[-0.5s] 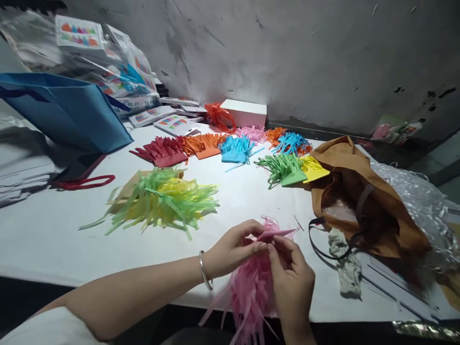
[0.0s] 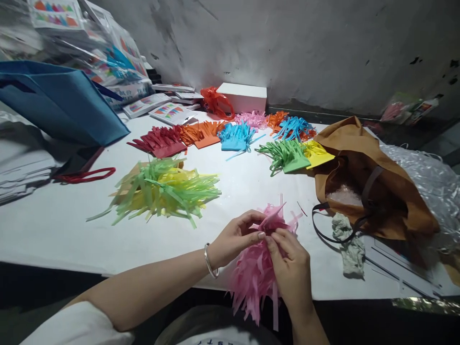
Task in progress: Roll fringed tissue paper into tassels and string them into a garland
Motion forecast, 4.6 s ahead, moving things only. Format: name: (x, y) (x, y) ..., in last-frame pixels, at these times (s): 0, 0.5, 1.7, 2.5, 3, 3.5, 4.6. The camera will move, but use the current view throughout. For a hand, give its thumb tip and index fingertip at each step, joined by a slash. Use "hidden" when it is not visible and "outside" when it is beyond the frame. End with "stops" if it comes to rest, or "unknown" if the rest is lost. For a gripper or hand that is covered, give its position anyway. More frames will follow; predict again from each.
stack of pink fringed tissue paper: (260, 257) (259, 251) (255, 257) (245, 252) (240, 119) (268, 143) (268, 143)
pink fringed tissue sheet: hidden hidden hidden (293, 241) (312, 245) hidden (295, 258)
left hand: (268, 236)/(268, 225) (262, 231)/(263, 223) (257, 238)/(267, 224) (248, 231)/(252, 230) (236, 94)/(238, 92) (281, 168)/(283, 164) (255, 249)/(257, 254)
right hand: (269, 238)/(263, 236) (283, 239)/(277, 231) (265, 242)/(274, 220) (314, 228)/(309, 226) (344, 258)/(350, 259) unknown

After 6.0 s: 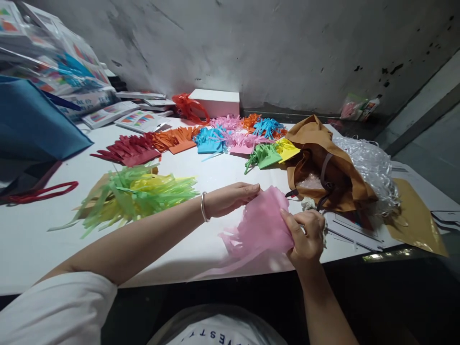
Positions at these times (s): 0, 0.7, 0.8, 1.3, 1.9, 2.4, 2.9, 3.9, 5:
pink fringed tissue sheet: (262, 225) (251, 238) (249, 239) (292, 215) (228, 232) (228, 233) (229, 242) (225, 237) (226, 241)
pink fringed tissue sheet: hidden hidden hidden hidden (232, 240) (234, 261) stops
left hand: (262, 185)/(265, 203) (247, 196)/(250, 226) (246, 195)/(250, 226) (265, 254)/(273, 255) (185, 232)/(191, 214) (219, 252)/(226, 250) (212, 242)/(219, 243) (219, 240)/(223, 242) (219, 237)/(221, 236)
right hand: (294, 224)/(281, 210) (285, 239)/(275, 226) (283, 238)/(273, 225) (321, 205)/(319, 198) (244, 250)/(235, 237) (234, 257)/(229, 246) (242, 243)/(238, 245) (231, 245)/(226, 242) (230, 240)/(227, 240)

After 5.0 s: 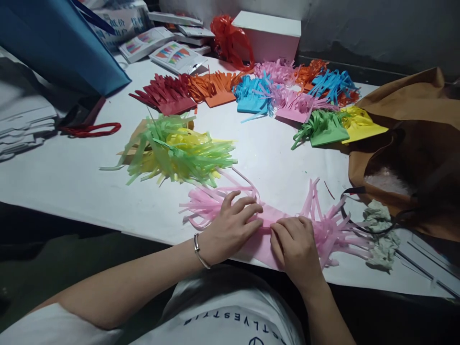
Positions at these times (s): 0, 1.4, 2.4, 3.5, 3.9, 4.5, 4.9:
pink fringed tissue sheet: (267, 228) (264, 228) (274, 227) (423, 278) (411, 248) (369, 234) (371, 236)
left hand: (259, 221)/(261, 220) (261, 223)/(260, 227) (268, 224)/(262, 228) outside/(390, 270) (446, 263)/(409, 249) (393, 168)/(389, 166) (410, 165)/(402, 161)
right hand: (271, 228)/(267, 227) (272, 232)/(266, 234) (280, 233)/(274, 231) (444, 285)/(433, 272) (403, 253)/(417, 237) (386, 236)/(369, 228) (386, 239)/(374, 230)

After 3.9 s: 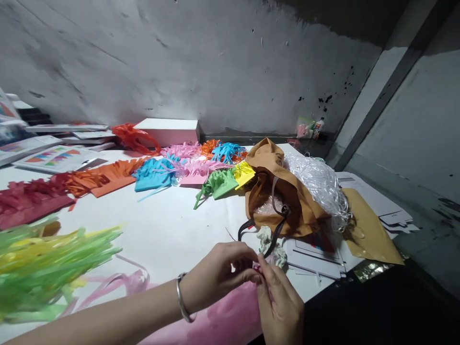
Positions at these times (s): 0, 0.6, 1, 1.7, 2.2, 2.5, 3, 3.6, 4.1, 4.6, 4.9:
pink fringed tissue sheet: (256, 270) (252, 271) (251, 273) (203, 330) outside outside outside outside outside outside outside
left hand: (262, 272)/(259, 271) (272, 198)/(271, 197) (275, 193)/(273, 191) (181, 313)/(192, 302) outside outside outside outside outside outside outside
right hand: (260, 277)/(259, 257) (262, 263)/(256, 262) (264, 266)/(256, 262) (206, 322)/(197, 332) outside outside outside outside outside outside outside

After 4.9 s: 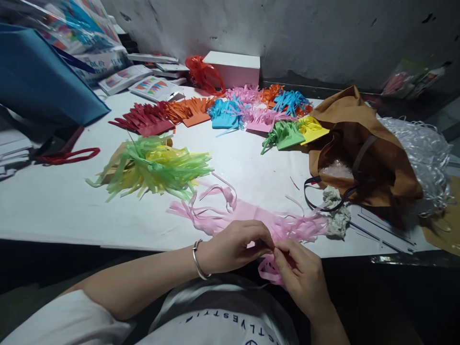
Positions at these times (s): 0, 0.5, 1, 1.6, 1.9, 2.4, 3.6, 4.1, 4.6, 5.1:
pink fringed tissue sheet: (270, 262) (268, 258) (264, 252) (170, 143) (174, 145) stops
pink fringed tissue sheet: (252, 215) (252, 215) (252, 215) (242, 225) (245, 234) (243, 226) (245, 224) (238, 222) (238, 220) (234, 227)
left hand: (272, 251)/(272, 251) (263, 245)/(265, 247) (252, 243)/(257, 246) (182, 180)/(158, 149) (239, 256)/(250, 250) (231, 223)/(228, 233) (228, 224)/(224, 231) (228, 222)/(222, 233) (227, 229)/(237, 222) (222, 236)/(230, 234)
right hand: (279, 252)/(272, 256) (276, 252)/(272, 254) (272, 252)/(265, 255) (238, 257)/(233, 236) (264, 260)/(248, 251) (257, 225)/(260, 225) (274, 227)/(267, 221) (269, 245)/(256, 226) (255, 235)/(244, 218) (256, 238)/(244, 229)

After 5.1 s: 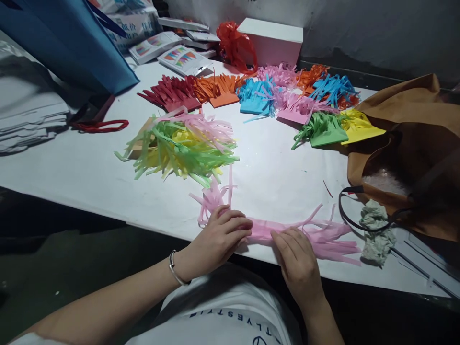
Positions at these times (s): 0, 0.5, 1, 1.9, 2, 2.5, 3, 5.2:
left hand: (245, 236)/(253, 235) (247, 218)/(241, 225) (250, 230)/(254, 229) (249, 224)/(246, 227) (249, 224)/(246, 227) (253, 228)/(256, 232) (254, 227)/(253, 233) (368, 214)/(351, 219)
right hand: (281, 244)/(271, 233) (281, 230)/(278, 223) (266, 238)/(259, 237) (282, 233)/(283, 238) (282, 232)/(283, 234) (262, 235)/(260, 236) (284, 239)/(280, 242) unknown

